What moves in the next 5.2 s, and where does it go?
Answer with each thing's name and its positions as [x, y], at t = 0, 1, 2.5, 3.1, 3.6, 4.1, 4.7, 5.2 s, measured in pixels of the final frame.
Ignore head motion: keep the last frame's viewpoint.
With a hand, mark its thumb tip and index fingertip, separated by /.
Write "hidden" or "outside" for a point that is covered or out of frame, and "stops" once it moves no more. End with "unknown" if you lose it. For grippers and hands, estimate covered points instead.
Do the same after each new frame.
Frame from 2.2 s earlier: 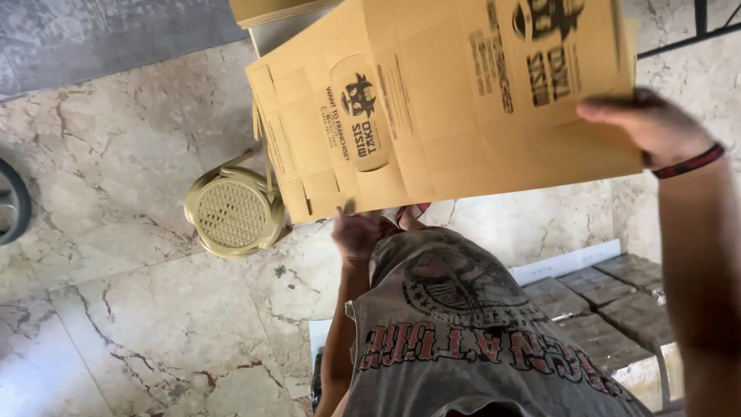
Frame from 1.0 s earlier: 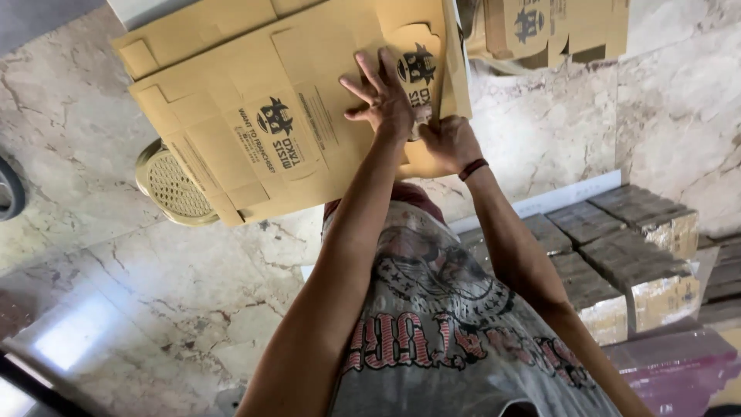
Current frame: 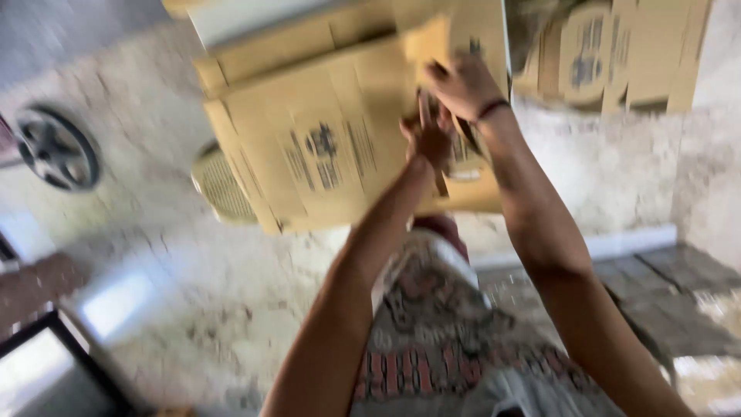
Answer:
stack of printed die-cut brown cardboard sheets: [357, 134] [367, 153] [376, 158] [387, 147] [388, 149] [385, 153] [373, 150] [319, 168]
left hand: [437, 133]/[451, 105] [357, 164]/[394, 121] [379, 166]/[430, 168] [430, 188]/[446, 126] [422, 179]/[447, 130] [414, 166]/[447, 132] [386, 171]/[421, 139] [237, 119]/[233, 96]
right hand: [424, 62]/[435, 91] [363, 210]/[358, 205] [399, 210]/[382, 224] [422, 190]/[418, 217] [428, 195]/[418, 202] [425, 199]/[421, 205] [427, 205]/[415, 213] [280, 228]/[287, 220]

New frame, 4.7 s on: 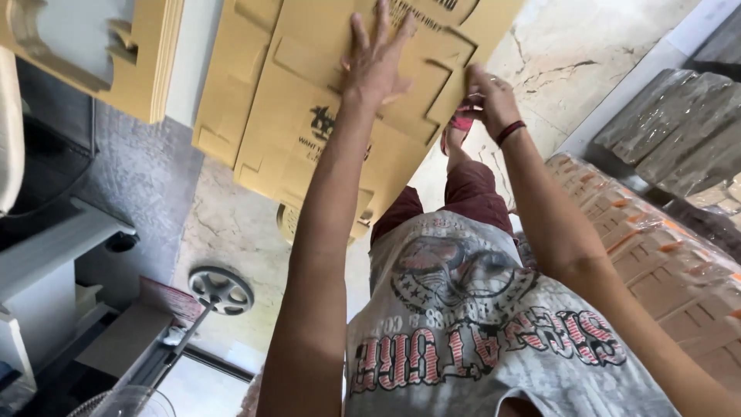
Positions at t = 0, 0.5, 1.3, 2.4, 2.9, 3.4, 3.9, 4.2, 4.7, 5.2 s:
stack of printed die-cut brown cardboard sheets: [373, 70] [347, 136] [362, 84] [344, 116] [345, 115] [351, 102] [344, 106] [348, 107] [343, 108] [350, 96]
left hand: [404, 79]/[406, 11] [258, 154]/[240, 139] [305, 217]/[323, 216] [352, 197]/[362, 155] [371, 169]/[355, 124] [381, 164]/[361, 110] [378, 170]/[353, 115] [361, 168]/[358, 115] [354, 166]/[354, 115] [347, 176]/[372, 139]
right hand: [470, 68]/[467, 90] [361, 217]/[364, 208] [351, 244]/[357, 239] [361, 237]/[361, 242] [396, 188]/[398, 196] [392, 168]/[403, 163] [377, 178]/[377, 187] [379, 183]/[378, 174] [377, 188]/[376, 181] [384, 189]/[376, 197]

